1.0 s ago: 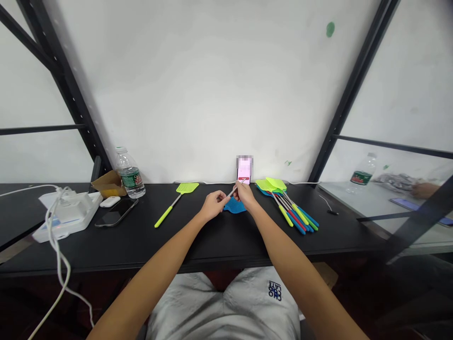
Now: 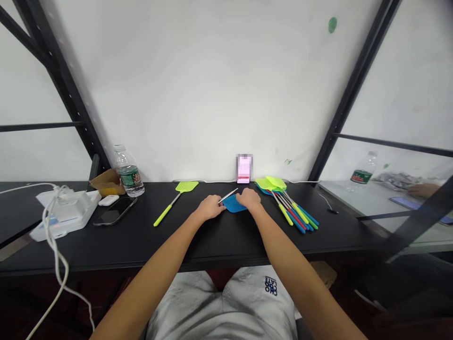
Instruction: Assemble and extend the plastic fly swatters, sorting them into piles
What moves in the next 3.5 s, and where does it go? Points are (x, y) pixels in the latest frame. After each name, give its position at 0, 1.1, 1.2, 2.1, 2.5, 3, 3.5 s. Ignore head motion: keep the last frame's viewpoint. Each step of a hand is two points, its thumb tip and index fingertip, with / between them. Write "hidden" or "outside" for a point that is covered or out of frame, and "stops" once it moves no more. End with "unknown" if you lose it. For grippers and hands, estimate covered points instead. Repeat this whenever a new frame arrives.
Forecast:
blue fly swatter head: hidden (235, 180) (248, 176) (253, 171) (254, 172) (251, 173) (249, 173)
metal swatter rod with blue grip: (220, 201) (215, 193) (218, 196) (222, 196) stops
left hand: (225, 208)/(221, 209) (225, 188)/(221, 196) (225, 188)/(223, 198) (228, 195)/(225, 204) stops

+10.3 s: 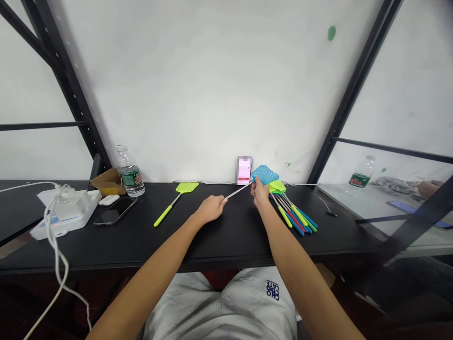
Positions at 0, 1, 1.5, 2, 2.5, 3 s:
blue fly swatter head: (265, 175) (259, 174) (250, 177) (245, 168) (246, 164) (254, 157)
metal swatter rod with blue grip: (226, 198) (225, 199) (223, 198) (223, 195) (224, 195) (231, 190)
right hand: (256, 175)/(254, 182) (249, 177)/(248, 185) (241, 179)/(240, 190) (229, 183)/(228, 193) (229, 184)/(228, 193) (234, 182)/(234, 189)

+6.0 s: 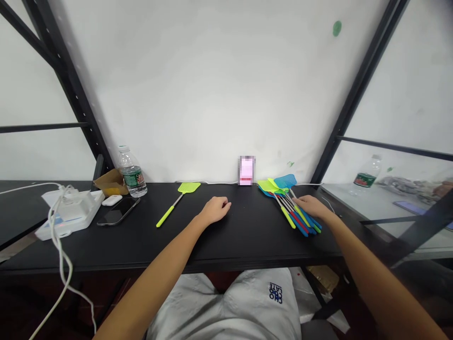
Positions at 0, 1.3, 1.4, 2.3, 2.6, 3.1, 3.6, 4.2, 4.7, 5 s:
blue fly swatter head: (285, 181) (275, 184) stops
lime green fly swatter head: (188, 188) (188, 188) (189, 187) (226, 199) (228, 200) (231, 201) (231, 200) (234, 195) stops
metal swatter rod with lime green grip: (171, 210) (171, 210) (171, 209) (192, 213) (194, 214) (197, 216) (198, 216) (201, 215) stops
left hand: (231, 204)/(226, 210) (197, 196)/(192, 190) (195, 197)/(189, 191) (215, 204)/(215, 203) (220, 204)/(216, 206) (221, 205)/(220, 205) (219, 206)/(219, 208) (223, 203)/(222, 209) stops
right hand: (292, 198)/(302, 209) (219, 206)/(222, 210) (220, 206)/(223, 211) (234, 198)/(235, 205) (240, 196)/(240, 201) (243, 196)/(244, 196) (243, 196)/(243, 198) (243, 192)/(244, 194) stops

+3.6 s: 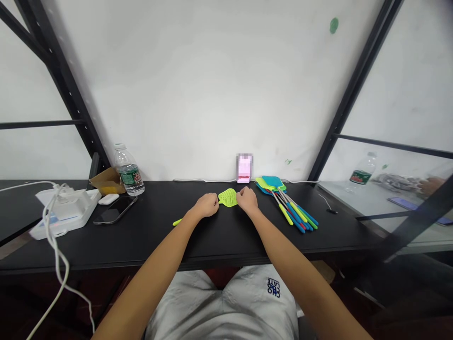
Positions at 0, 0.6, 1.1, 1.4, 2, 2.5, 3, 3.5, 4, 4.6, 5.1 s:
lime green fly swatter head: (228, 197) (231, 193) (232, 194) (232, 195) (233, 194) (234, 194) (235, 193) (236, 195) (239, 197) stops
metal swatter rod with lime green grip: (195, 213) (198, 212) (199, 212) (199, 212) (200, 211) (200, 212) (200, 212) (200, 212) stops
left hand: (216, 204)/(216, 205) (220, 201)/(219, 206) (222, 202)/(220, 208) (222, 202)/(220, 208) (223, 202)/(221, 208) (224, 202)/(220, 209) (225, 201)/(219, 209) (226, 202)/(223, 208) (228, 204)/(225, 211) stops
right hand: (240, 194)/(240, 195) (240, 190)/(241, 191) (241, 190)/(242, 191) (241, 190)/(241, 191) (241, 190)/(242, 192) (242, 190)/(243, 192) (242, 190)/(244, 191) (245, 187)/(245, 193) (246, 189)/(246, 194) (246, 188)/(247, 193) (247, 184)/(247, 191)

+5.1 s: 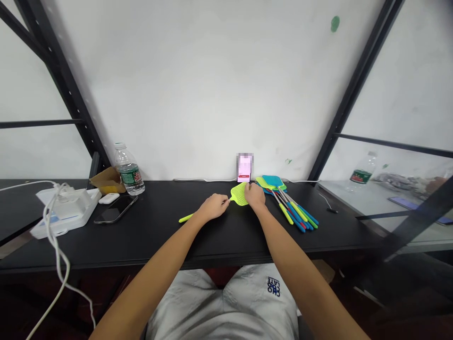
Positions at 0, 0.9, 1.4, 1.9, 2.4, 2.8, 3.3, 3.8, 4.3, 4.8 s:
metal swatter rod with lime green grip: (204, 210) (202, 209) (200, 206) (201, 201) (194, 191) (195, 190) (195, 188) (201, 195) (201, 194) (212, 190)
left hand: (230, 201)/(226, 209) (229, 199)/(222, 208) (226, 192)/(220, 202) (223, 185)/(218, 195) (207, 173)/(204, 185) (207, 173)/(202, 187) (193, 168)/(195, 180) (189, 176)/(193, 183) (194, 181)/(192, 182) (214, 184)/(210, 191)
right hand: (247, 183)/(247, 190) (248, 183)/(248, 189) (246, 190)/(248, 192) (243, 190)/(243, 193) (241, 193)/(240, 195) (240, 193)/(240, 196) (220, 197)/(224, 198) (210, 208)/(217, 212) (213, 206)/(220, 210) (219, 198)/(224, 203)

